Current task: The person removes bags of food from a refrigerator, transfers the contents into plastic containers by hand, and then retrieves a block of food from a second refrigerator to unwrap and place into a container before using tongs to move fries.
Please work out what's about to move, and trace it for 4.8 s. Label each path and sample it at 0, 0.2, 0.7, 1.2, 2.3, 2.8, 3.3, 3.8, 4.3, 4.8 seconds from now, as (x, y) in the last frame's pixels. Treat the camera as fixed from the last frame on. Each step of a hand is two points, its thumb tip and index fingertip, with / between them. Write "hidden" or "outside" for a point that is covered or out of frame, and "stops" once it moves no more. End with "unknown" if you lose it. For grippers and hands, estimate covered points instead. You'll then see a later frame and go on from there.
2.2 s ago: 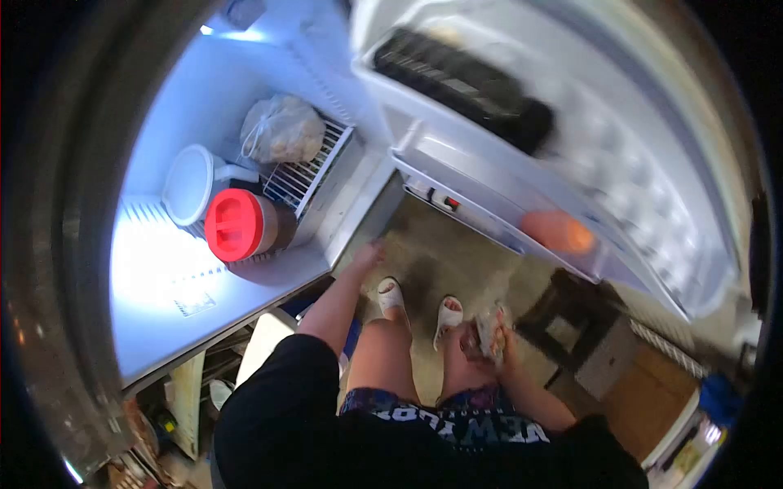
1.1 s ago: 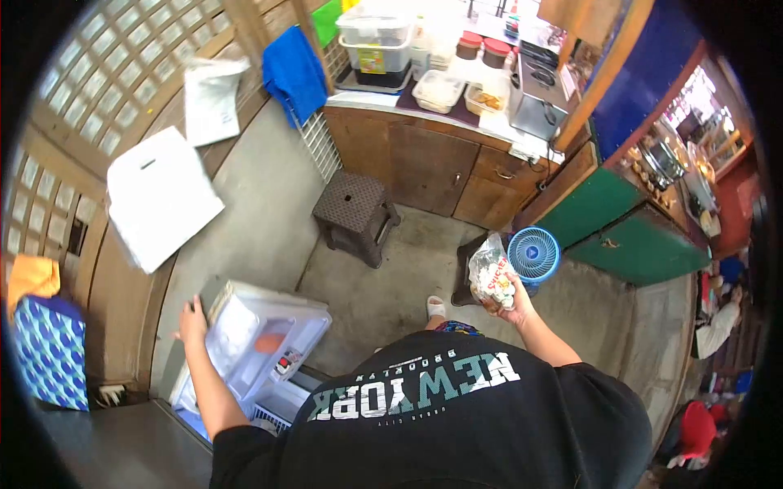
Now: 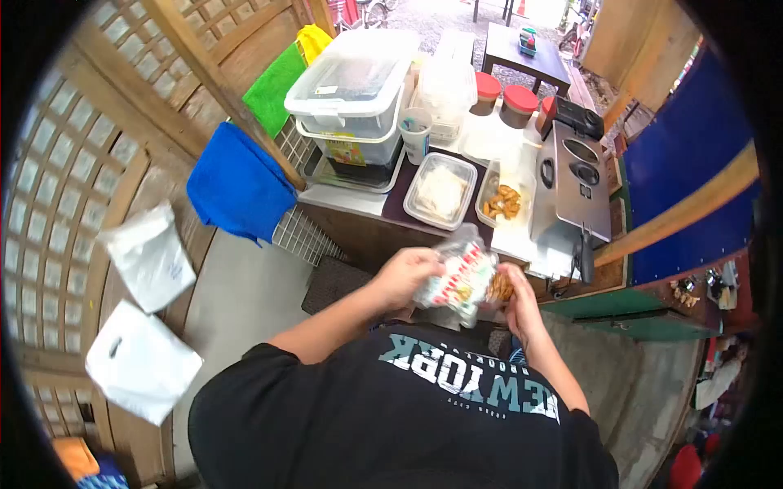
printed bag of white food balls: (456, 278) (366, 195) (325, 147) (355, 65) stops
clear bag for brown food pieces: (499, 287) (470, 158) (366, 50) (486, 167) (518, 228) (521, 224) (520, 217) (517, 209) (512, 215) (517, 206)
bunch of brown food pieces: (499, 287) (468, 158) (366, 48) (486, 167) (519, 228) (525, 229) (522, 221) (516, 212) (512, 218) (516, 211)
left hand: (441, 270)/(445, 271) (343, 188)/(354, 182) (299, 142)/(306, 136) (334, 58)/(326, 46) (519, 205)/(514, 209) (512, 183)/(515, 195) (519, 177)/(521, 182) (530, 183)/(529, 188) (525, 186)/(516, 195) (515, 184)/(510, 189)
right hand: (509, 273)/(501, 267) (477, 162)/(482, 149) (372, 40)/(382, 36) (505, 164)/(487, 161) (517, 239)/(522, 218) (533, 231)/(527, 218) (519, 234)/(526, 214) (523, 219)/(529, 200) (521, 198)/(523, 200) (528, 193)/(531, 193)

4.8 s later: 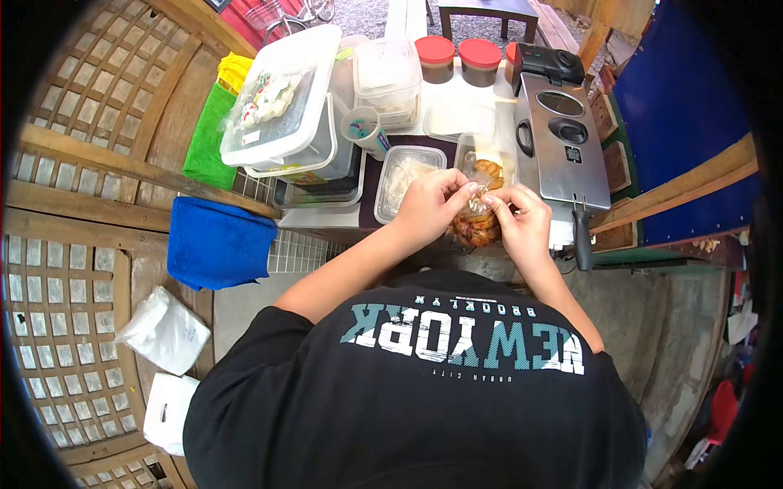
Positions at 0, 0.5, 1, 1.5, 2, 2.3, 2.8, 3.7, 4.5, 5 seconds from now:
clear bag for brown food pieces: (477, 218) (469, 217) (529, 201) (550, 219) (475, 200) (481, 193) (482, 186) (481, 191) (490, 189) (468, 187)
bunch of brown food pieces: (477, 224) (469, 221) (530, 203) (550, 219) (475, 201) (481, 194) (482, 187) (481, 192) (493, 190) (468, 189)
torn strip of clear plastic: hidden (442, 194) (399, 186) (402, 181) stops
left hand: (471, 189)/(468, 195) (439, 161)/(428, 171) (400, 163)/(390, 170) (448, 189)/(437, 172) (475, 219)/(477, 194) (477, 212)/(472, 185) (479, 202)/(472, 175) (479, 217)/(471, 176) (476, 203)/(454, 172) (472, 218)/(470, 167)
right hand: (488, 201)/(492, 198) (486, 204)/(490, 202) (564, 192)/(565, 195) (591, 208)/(588, 211) (485, 220)/(490, 191) (476, 214)/(491, 184) (474, 206)/(496, 179) (476, 215)/(493, 178) (482, 214)/(509, 185) (490, 204)/(517, 160)

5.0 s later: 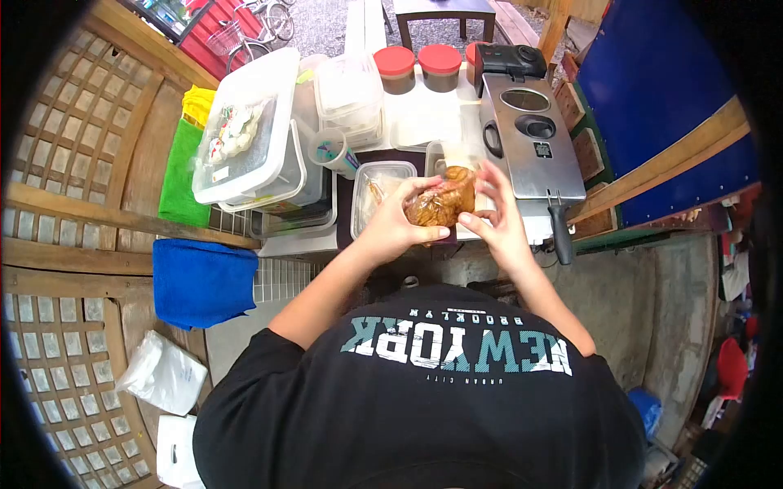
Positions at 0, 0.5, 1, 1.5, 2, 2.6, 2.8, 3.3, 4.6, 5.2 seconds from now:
clear bag for brown food pieces: (439, 202) (446, 220) (437, 209) (474, 218) (454, 219) (454, 217) (456, 217) (452, 203) (445, 186) (446, 190)
bunch of brown food pieces: (439, 204) (446, 221) (438, 210) (472, 218) (452, 220) (453, 219) (455, 218) (452, 204) (445, 187) (446, 190)
left hand: (446, 233)/(439, 181) (448, 240)/(444, 214) (445, 221)/(432, 199) (453, 233)/(431, 185) (448, 245)/(441, 208) (457, 245)/(445, 205) (455, 240)/(444, 203) (452, 218)/(441, 192) (449, 167)/(451, 172) (451, 172)/(438, 174)
right hand: (462, 217)/(486, 168) (449, 234)/(452, 209) (450, 214)/(456, 196) (487, 242)/(463, 197) (459, 246)/(455, 212) (450, 248)/(459, 204) (449, 244)/(464, 204) (450, 222)/(465, 194) (458, 174)/(453, 172) (459, 173)/(453, 175)

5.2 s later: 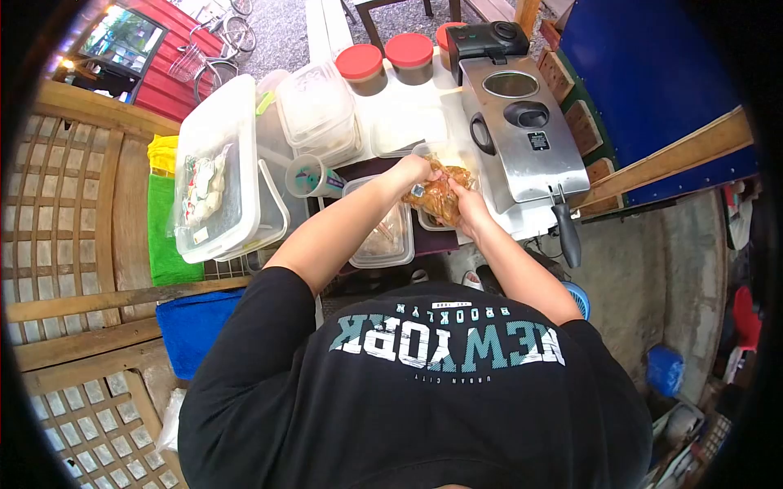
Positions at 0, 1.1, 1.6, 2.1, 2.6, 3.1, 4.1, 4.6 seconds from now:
left hand: (442, 174)/(428, 176) (440, 181)/(436, 184) (442, 189)/(444, 190) (445, 185)/(442, 187) (437, 189)/(439, 194) (426, 197)/(427, 195) (433, 203)/(435, 194) (436, 198)/(444, 191)
right hand: (451, 179)/(444, 181) (443, 188)/(437, 185) (446, 190)/(437, 188) (447, 186)/(437, 187) (450, 196)/(441, 192) (440, 202)/(433, 201) (453, 192)/(448, 187) (441, 202)/(436, 194)

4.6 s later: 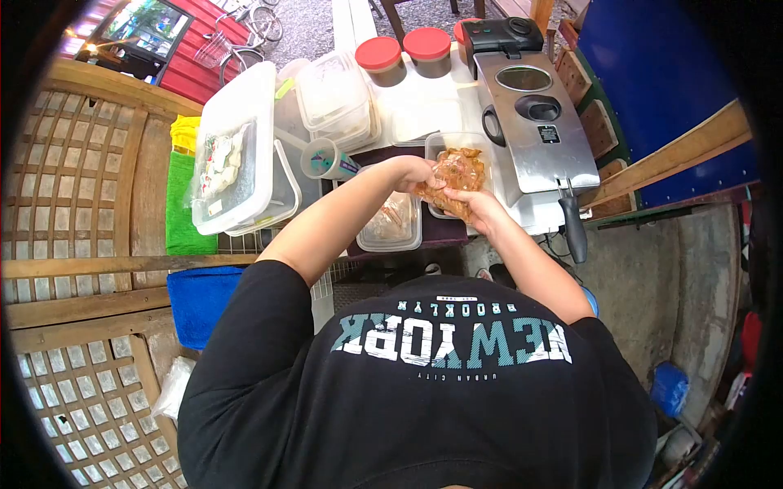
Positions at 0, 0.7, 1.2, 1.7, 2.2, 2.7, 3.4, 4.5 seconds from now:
clear bag for brown food pieces: (450, 191) (452, 189) (454, 187) (456, 184) (445, 181) (462, 162) (464, 157) (422, 170)
left hand: (445, 186)/(455, 181) (449, 185)/(448, 185) (455, 177)/(449, 179) (453, 176)/(451, 171) (430, 161)/(430, 140) (410, 161)/(407, 155) (367, 219)/(370, 214) (369, 225)/(361, 219)
right hand: (449, 189)/(445, 182) (450, 185)/(446, 184) (454, 183)/(448, 180) (456, 181)/(450, 181) (452, 197)/(465, 208) (469, 162)/(474, 154) (472, 163)/(477, 149) (451, 201)/(446, 193)

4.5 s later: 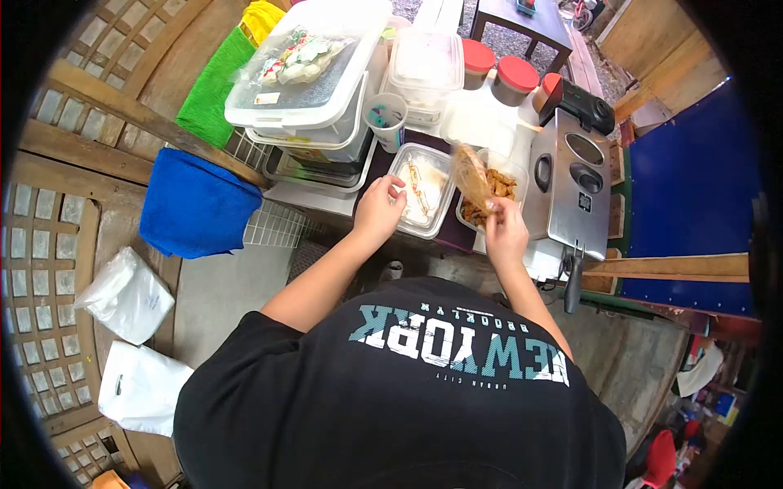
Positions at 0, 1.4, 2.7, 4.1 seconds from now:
clear bag for brown food pieces: (471, 175) (472, 222) (482, 206) (482, 206)
torn strip of clear plastic: (418, 187) (402, 182) hidden hidden
clear plastic container lid: (478, 127) (478, 127) (481, 132) (507, 204)
left hand: (409, 197)/(403, 188) (386, 172)/(373, 172) (451, 133)/(447, 137) (461, 227)/(475, 220)
right hand: (495, 214)/(496, 205) (492, 219)/(493, 220) (506, 261)/(507, 255) (515, 235)/(509, 239)

